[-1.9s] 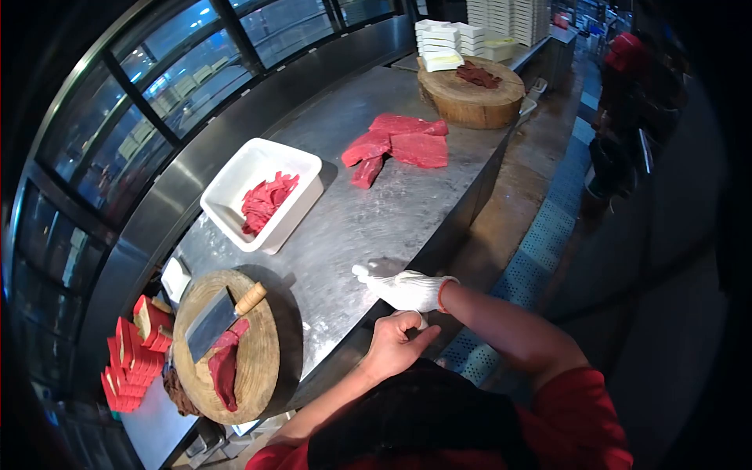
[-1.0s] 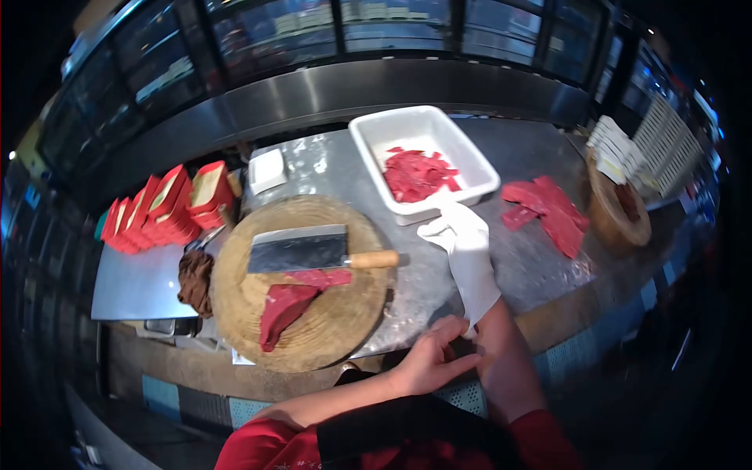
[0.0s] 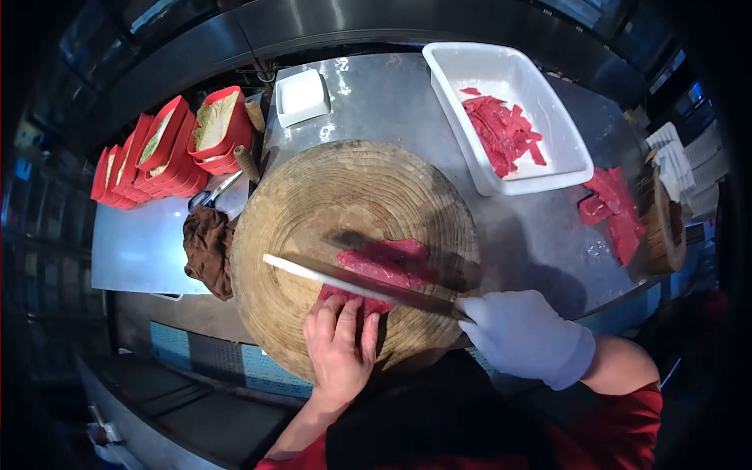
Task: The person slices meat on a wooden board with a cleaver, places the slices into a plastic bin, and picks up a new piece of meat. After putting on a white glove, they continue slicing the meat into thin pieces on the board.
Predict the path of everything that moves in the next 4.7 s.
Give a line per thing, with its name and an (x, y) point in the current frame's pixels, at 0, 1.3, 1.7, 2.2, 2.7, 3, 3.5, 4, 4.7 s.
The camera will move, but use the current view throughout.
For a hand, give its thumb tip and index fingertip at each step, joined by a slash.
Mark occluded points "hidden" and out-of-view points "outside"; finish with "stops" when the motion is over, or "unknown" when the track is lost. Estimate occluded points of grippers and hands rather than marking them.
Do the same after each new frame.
steel cleaver with wooden handle: (358, 286) (318, 300) (372, 295) (393, 323) (350, 314) (308, 289) (383, 326) (351, 320) (357, 288)
chunk of raw red meat: (356, 300) (357, 290) (365, 321) (358, 305) (354, 299) (361, 337) (357, 305) (350, 301) (360, 329)
left hand: (374, 319)/(360, 300) (378, 310)/(354, 292) (375, 311)/(355, 302) (360, 335)/(341, 318) (364, 321)/(345, 311) (377, 315)/(351, 295) (370, 337)/(344, 314) (362, 323)/(338, 304) (371, 317)/(350, 303)
right hand: (465, 326)/(478, 321) (419, 320)/(417, 303) (471, 317)/(475, 313) (513, 338)/(510, 322) (463, 330)/(454, 304) (398, 316)/(403, 313) (502, 340)/(503, 327) (469, 337)/(458, 310) (475, 319)/(478, 311)

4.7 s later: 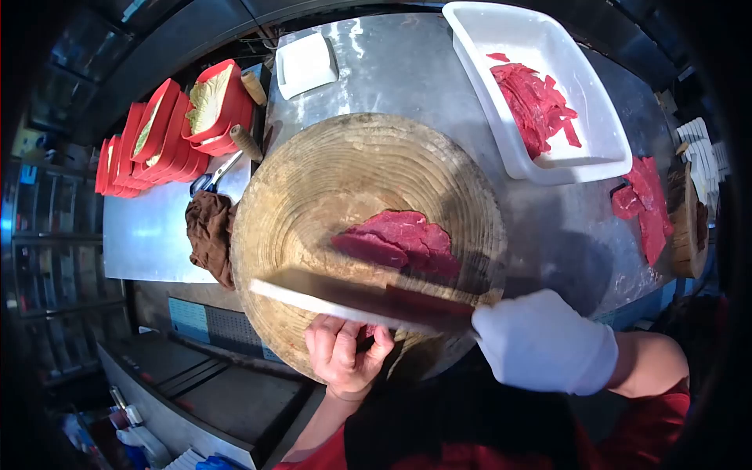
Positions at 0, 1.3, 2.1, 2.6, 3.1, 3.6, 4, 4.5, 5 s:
steel cleaver with wooden handle: (364, 301) (354, 301) (318, 325) (376, 290) (388, 352) (303, 309) (390, 302) (392, 355) (344, 346)
chunk of raw red meat: (369, 333) (368, 332) (343, 296) (362, 313) (353, 306) (337, 294) (360, 315) (363, 315) (353, 308)
left hand: (380, 327)/(356, 315) (383, 325)/(364, 320) (374, 324)/(354, 312) (371, 325)/(362, 325) (376, 343)/(357, 329) (368, 329)/(354, 317) (367, 325)/(359, 324) (356, 347)/(341, 337) (362, 337)/(349, 327)
right hand: (494, 344)/(499, 336) (484, 339)/(489, 331) (429, 347)/(432, 328) (489, 332)/(493, 326) (516, 380)/(512, 344) (404, 338)/(415, 330) (494, 337)/(500, 328) (521, 381)/(519, 349) (463, 363)/(462, 336)

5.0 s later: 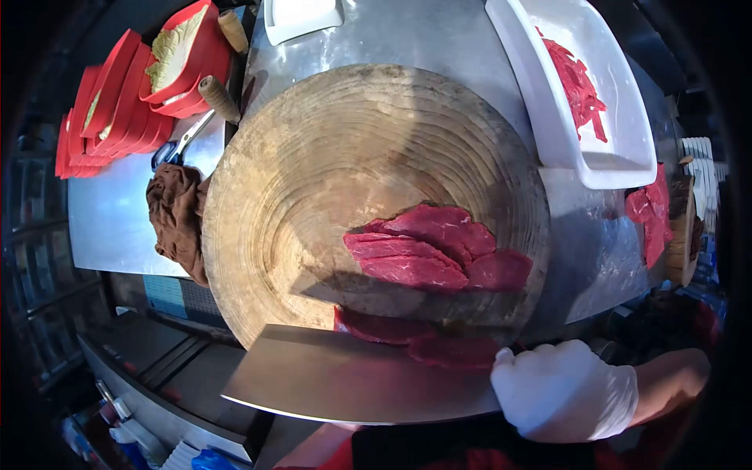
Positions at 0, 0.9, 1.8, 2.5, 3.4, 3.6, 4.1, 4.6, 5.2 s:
steel cleaver with wooden handle: (367, 376) (427, 392) (303, 340) (424, 398) (313, 357) (391, 337) (404, 390) (328, 366) (405, 344)
chunk of raw red meat: (370, 323) (366, 315) (369, 319) (380, 334) (356, 315) (377, 354) (379, 332) (373, 327) (381, 355)
left hand: (383, 359)/(368, 349) (362, 354)/(339, 341) (397, 362)/(385, 352) (386, 365)/(376, 362) (395, 361)/(389, 360) (395, 362)/(390, 363) (388, 364)/(378, 358) (390, 362)/(378, 355) (392, 364)/(386, 369)
right hand: (508, 395)/(508, 364) (555, 412)/(557, 385) (437, 385)/(447, 371) (558, 414)/(559, 391) (442, 390)/(452, 377) (525, 378)/(529, 371) (547, 413)/(544, 382) (469, 401)/(474, 380) (537, 384)/(542, 376)

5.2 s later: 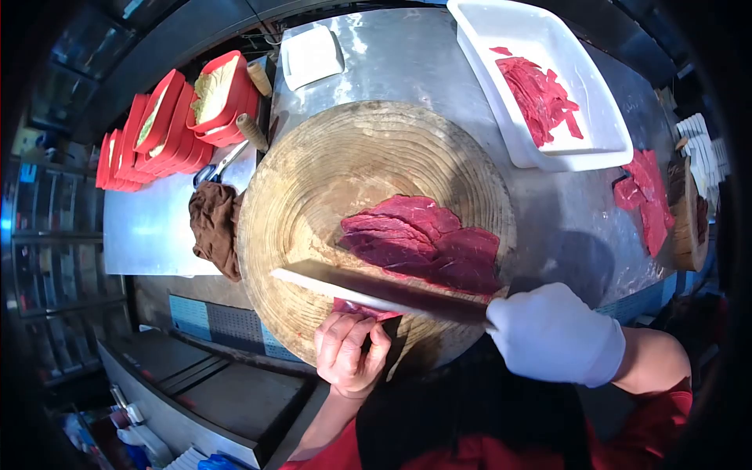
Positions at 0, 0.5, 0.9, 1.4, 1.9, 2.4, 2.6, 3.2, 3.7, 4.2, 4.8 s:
steel cleaver with wooden handle: (382, 294) (380, 341) (342, 332) (353, 312) (387, 345) (346, 338) (315, 323) (366, 338) (358, 345) (294, 312) (358, 327)
chunk of raw red meat: (367, 310) (369, 303) (367, 301) (366, 341) (368, 307) (369, 306) (361, 298) (368, 305) (369, 311) (368, 307) (368, 302)
left hand: (377, 322)/(369, 319) (367, 342)/(355, 324) (364, 337)/(358, 318) (375, 323)/(368, 319) (366, 337)/(350, 329) (370, 324)/(356, 314) (372, 322)/(358, 310) (365, 336)/(352, 327) (365, 339)/(351, 326) unknown
right hand: (507, 336)/(511, 328) (515, 360)/(517, 342) (466, 347)/(466, 321) (464, 338)/(470, 332) (514, 366)/(516, 348) (473, 352)/(471, 324) (428, 342)/(432, 324) (499, 357)/(503, 346) (492, 363)/(487, 335) (392, 341)/(397, 331) (495, 353)/(499, 344)

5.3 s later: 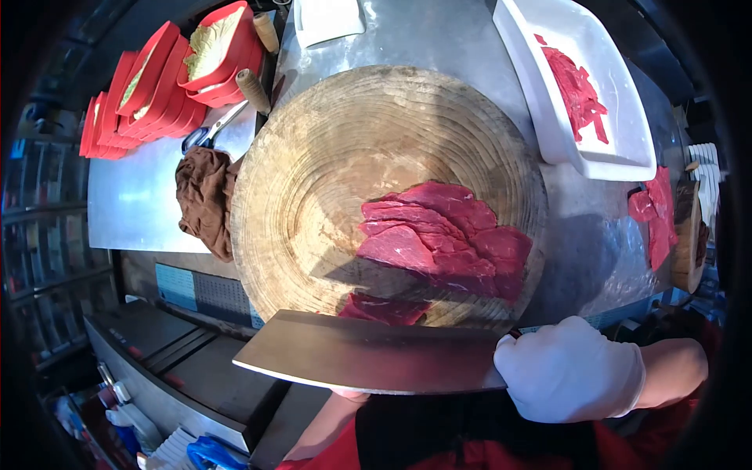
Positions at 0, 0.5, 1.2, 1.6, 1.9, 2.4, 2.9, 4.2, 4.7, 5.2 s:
steel cleaver with wooden handle: (376, 355) (314, 328) (394, 359) (382, 359) (365, 352) (310, 322) (397, 366) (413, 307) (389, 364) (346, 352)
chunk of raw red meat: (383, 310) (372, 302) (391, 332) (381, 316) (374, 310) (364, 365) hidden (391, 359) (377, 316) (374, 315)
left hand: (394, 333)/(383, 327) (394, 334)/(379, 325) (385, 345)/(373, 339) (384, 334)/(371, 324) (383, 335)/(370, 323) (386, 334)/(373, 332) unknown
right hand: (513, 380)/(521, 360) (440, 358)/(447, 344) (530, 384)/(536, 375) (525, 384)/(528, 362) (506, 380)/(505, 355) (429, 355)/(439, 348) (533, 394)/(537, 378) (519, 350)/(533, 343) (525, 390)/(534, 373) (487, 378)/(487, 351)

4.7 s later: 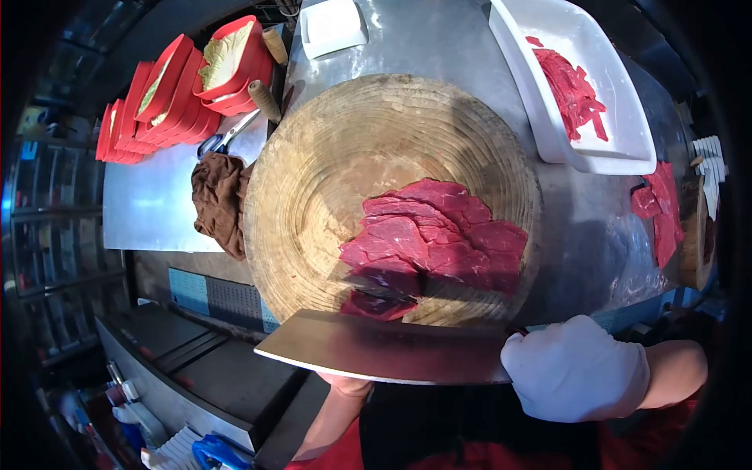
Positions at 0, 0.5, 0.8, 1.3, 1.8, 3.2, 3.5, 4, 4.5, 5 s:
steel cleaver with wooden handle: (385, 349) (346, 339) (286, 305) (374, 334) (362, 347) (530, 180) (573, 232) (506, 250) (690, 204) (655, 172)
chunk of raw red meat: (377, 307) (383, 312) (372, 300) (376, 300) (374, 311) (374, 316) (389, 326) stops
pile of thin meat slices: (431, 236) (431, 236) (431, 236) (431, 236) (431, 236) (431, 236) (449, 238) (465, 222) (663, 92) hidden
left hand: (365, 342)/(344, 330) (371, 356)/(353, 343) (382, 334)/(366, 320) (373, 333)/(361, 330) (378, 338)/(363, 329) (371, 323)/(360, 306) (436, 299)/(408, 209) (529, 298)/(498, 213) (673, 123)/(672, 77) (518, 15)/(493, 3)
right hand: (519, 378)/(528, 361) (480, 365)/(481, 338) (386, 354)/(394, 343) (512, 366)/(517, 356) (497, 374)/(504, 358) (553, 243)/(545, 255) (587, 290)/(586, 307) (516, 333)/(513, 339) (667, 285)/(658, 285) (653, 278)/(648, 278)

